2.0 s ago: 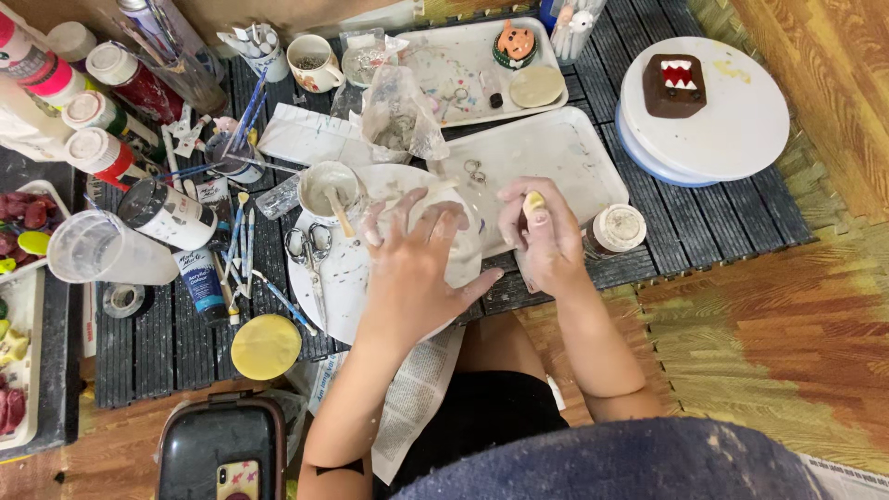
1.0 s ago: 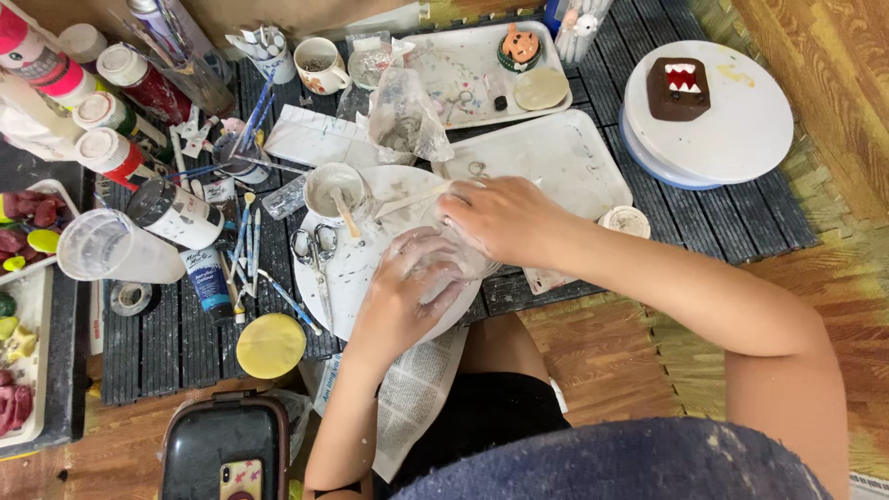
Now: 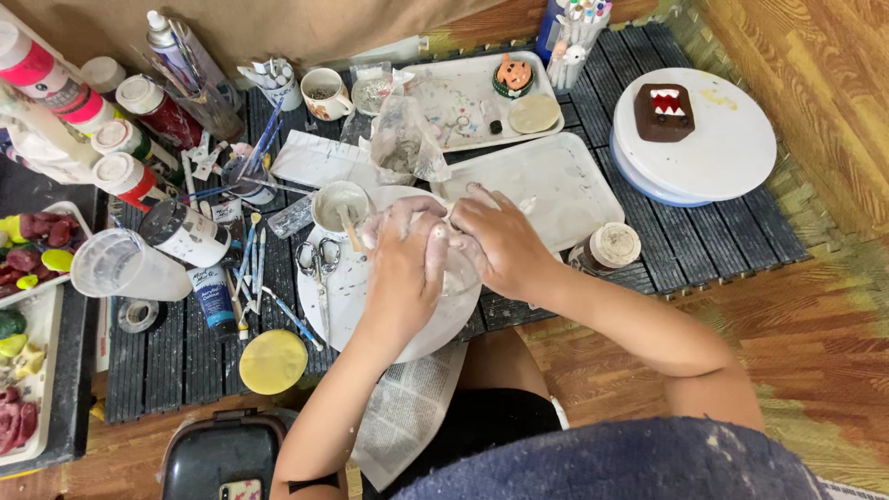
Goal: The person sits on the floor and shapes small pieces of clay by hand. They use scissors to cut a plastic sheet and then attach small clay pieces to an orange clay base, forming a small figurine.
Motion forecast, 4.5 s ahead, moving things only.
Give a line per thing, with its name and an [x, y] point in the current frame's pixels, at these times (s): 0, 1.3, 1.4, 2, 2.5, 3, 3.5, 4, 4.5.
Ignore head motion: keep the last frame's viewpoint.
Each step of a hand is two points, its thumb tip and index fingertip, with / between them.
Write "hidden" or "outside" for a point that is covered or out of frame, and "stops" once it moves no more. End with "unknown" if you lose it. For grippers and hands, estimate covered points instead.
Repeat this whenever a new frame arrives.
clear plastic cup: [447, 264] [447, 264] [447, 264] [435, 280] [415, 285] [432, 253] stops
small pale yellow clay piece: hidden [439, 235] [437, 235] [404, 263] [376, 265] hidden hidden hidden hidden
left hand: [441, 236]/[444, 225] [432, 249]/[427, 233] [425, 249]/[421, 233] [393, 259]/[403, 248] [364, 260]/[372, 259] [425, 206]/[420, 204] [361, 246]/[360, 244] [344, 272]/[326, 274] [329, 272]/[317, 273]
right hand: [451, 238]/[453, 222] [446, 254]/[445, 228] [454, 250]/[453, 227] [438, 260]/[435, 239] [454, 281]/[446, 267] [455, 228]/[449, 216] [457, 248]/[442, 240] [461, 246]/[462, 198] [477, 247]/[477, 212]

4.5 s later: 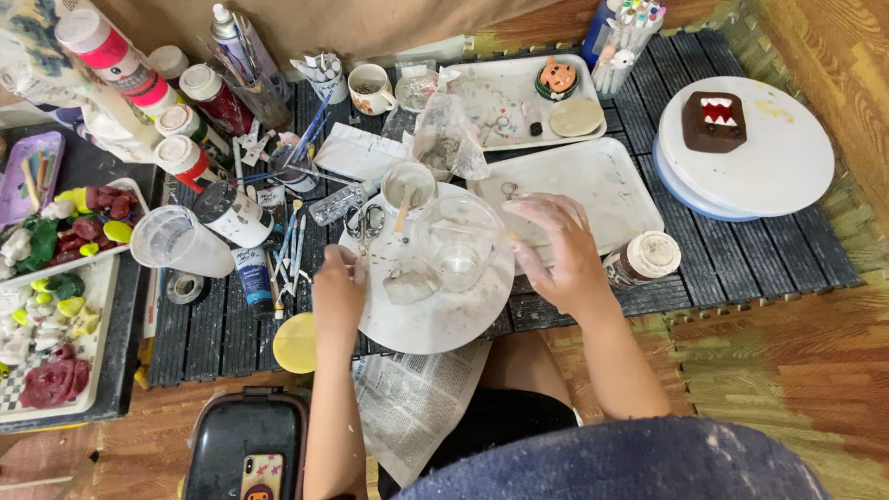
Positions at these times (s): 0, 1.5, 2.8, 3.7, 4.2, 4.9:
metal scissors: [361, 233] [576, 176] [489, 281] [494, 279] [495, 273] [489, 267]
small pale yellow clay piece: hidden [383, 209] hidden [465, 244] hidden hidden
left hand: [363, 260]/[351, 261] [395, 216]/[375, 162] [455, 248]/[445, 250] [461, 237]/[444, 242] [461, 225]/[445, 229] [466, 223]/[449, 220]
right hand: [512, 243]/[515, 207] [569, 210]/[552, 193] [503, 297]/[493, 322] [513, 310]/[508, 312] [507, 275]/[503, 304] [491, 265]/[498, 293]

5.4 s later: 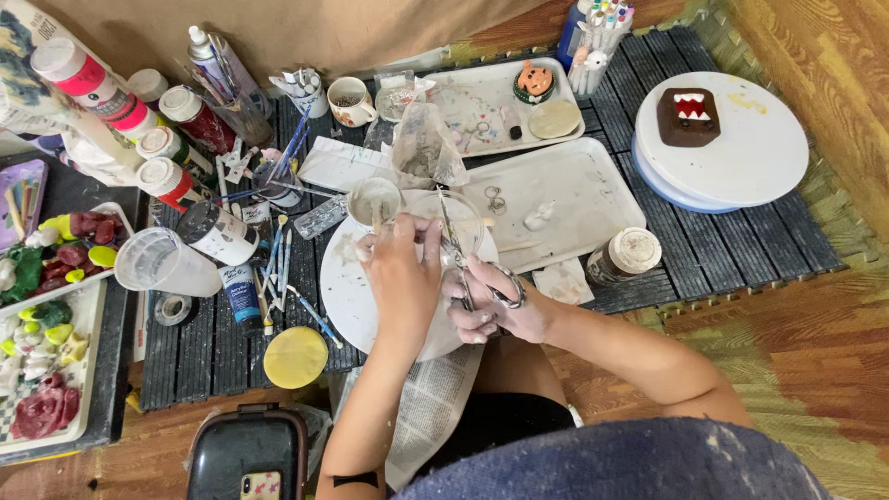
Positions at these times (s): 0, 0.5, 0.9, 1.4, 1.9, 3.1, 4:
metal scissors: [464, 267] [469, 277] [468, 277] [472, 275] [467, 284] [468, 283] [488, 284]
left hand: [436, 228]/[424, 234] [438, 229]/[425, 234] [434, 227]/[423, 231] [429, 240]/[420, 224] [422, 239]/[420, 230] [416, 248]/[395, 206] [405, 209]/[399, 192]
right hand: [472, 255]/[465, 301] [458, 279]/[473, 306] [460, 269]/[471, 303] [469, 262]/[468, 305] [448, 294]/[449, 311] [451, 293]/[453, 317] [493, 275]/[479, 311]

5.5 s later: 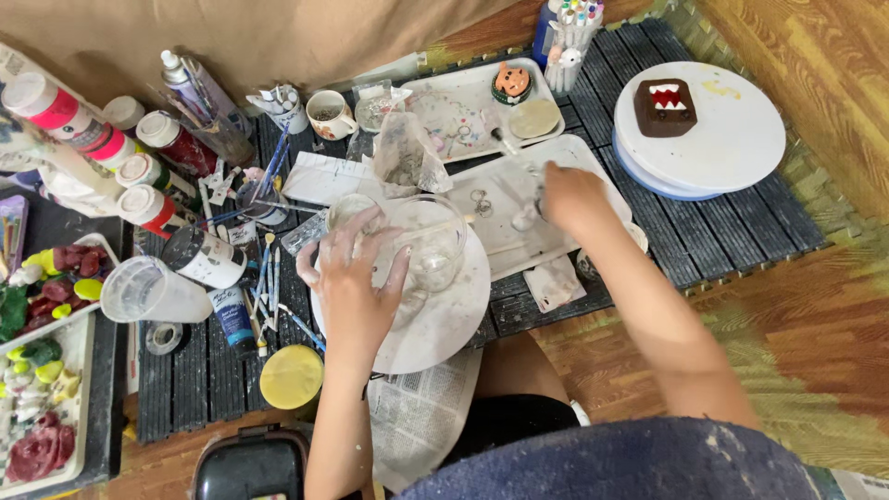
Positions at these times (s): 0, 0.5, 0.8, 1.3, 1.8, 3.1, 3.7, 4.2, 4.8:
metal scissors: [539, 203] [503, 180] [509, 172] stops
orange clay pumpkin face: [511, 81] [511, 81] [511, 81] [475, 62] [484, 50] [471, 234] [520, 204] [470, 223] [469, 222]
left hand: [406, 255]/[396, 236] [400, 239]/[397, 215] [383, 171]/[398, 156] [382, 150]/[396, 135] [385, 145]/[393, 126] [425, 253]/[427, 242] [357, 272]/[345, 268] [370, 293]/[362, 284] [404, 296]/[391, 285]
right hand: [552, 195]/[552, 169] [516, 171]/[508, 160] [482, 156]/[476, 145] [481, 90]/[481, 64] [486, 76]/[497, 57] [461, 254]/[458, 231] [501, 221]/[506, 205] [474, 228]/[472, 223] [420, 288]/[413, 274]

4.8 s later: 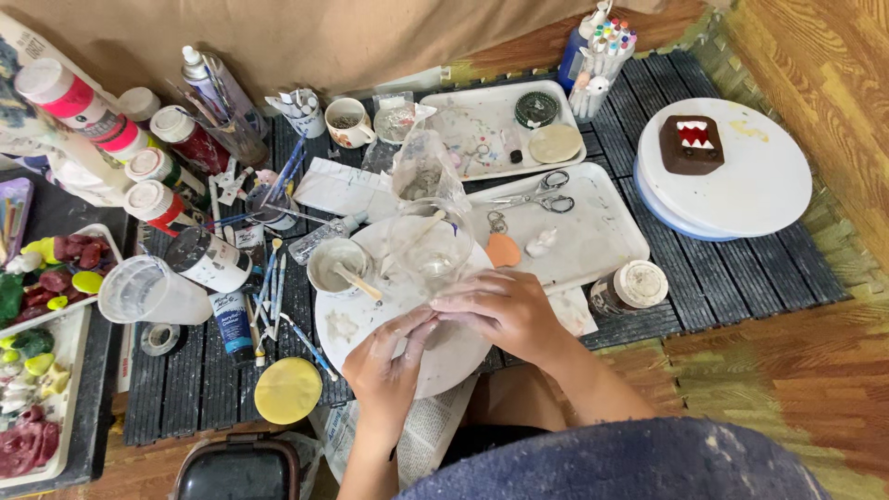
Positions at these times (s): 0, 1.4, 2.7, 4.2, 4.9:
small orange clay bit: hidden [434, 305] [462, 296] hidden [422, 203]
left hand: [429, 323]/[417, 310] [433, 316]/[411, 317] [446, 323]/[442, 300] [427, 237]/[422, 236] [403, 211]/[405, 196]
right hand: [447, 316]/[442, 302] [444, 320]/[447, 298] [463, 298]/[466, 293] [453, 232]/[456, 222] [432, 213]/[423, 199]

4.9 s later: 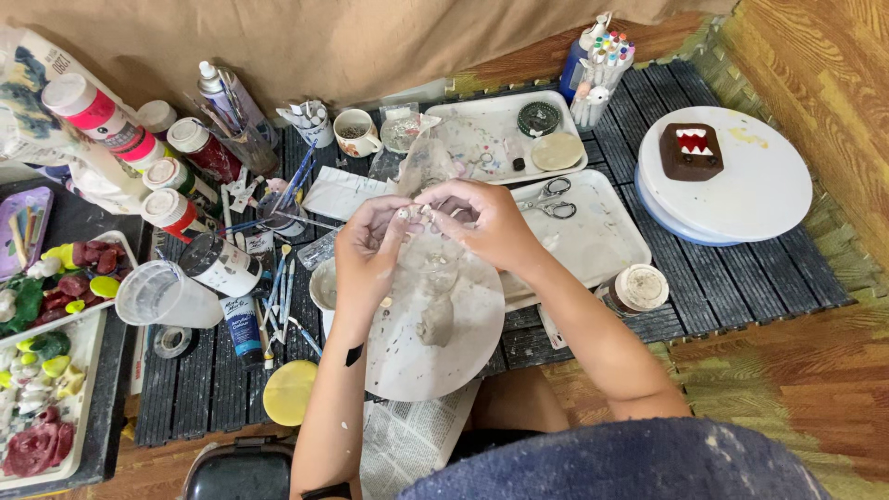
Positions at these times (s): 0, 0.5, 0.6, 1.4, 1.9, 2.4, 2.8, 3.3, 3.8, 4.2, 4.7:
left hand: [406, 217]/[407, 203] [397, 223]/[391, 205] [398, 224]/[396, 208] [420, 234]/[411, 218] [422, 235]/[420, 215] [418, 237]/[415, 217] [410, 236]/[402, 223] [421, 240]/[416, 229] [425, 247]/[421, 234] [424, 247]/[420, 231] [420, 248]/[412, 242]
right hand: [433, 219]/[425, 206] [428, 223]/[419, 208] [427, 222]/[419, 205] [432, 223]/[428, 213] [433, 221]/[434, 213] [435, 216]/[435, 208] [436, 218]/[434, 210] [442, 217]/[439, 210] [541, 271]/[536, 267] [510, 232]/[506, 222] [440, 245]/[438, 236]

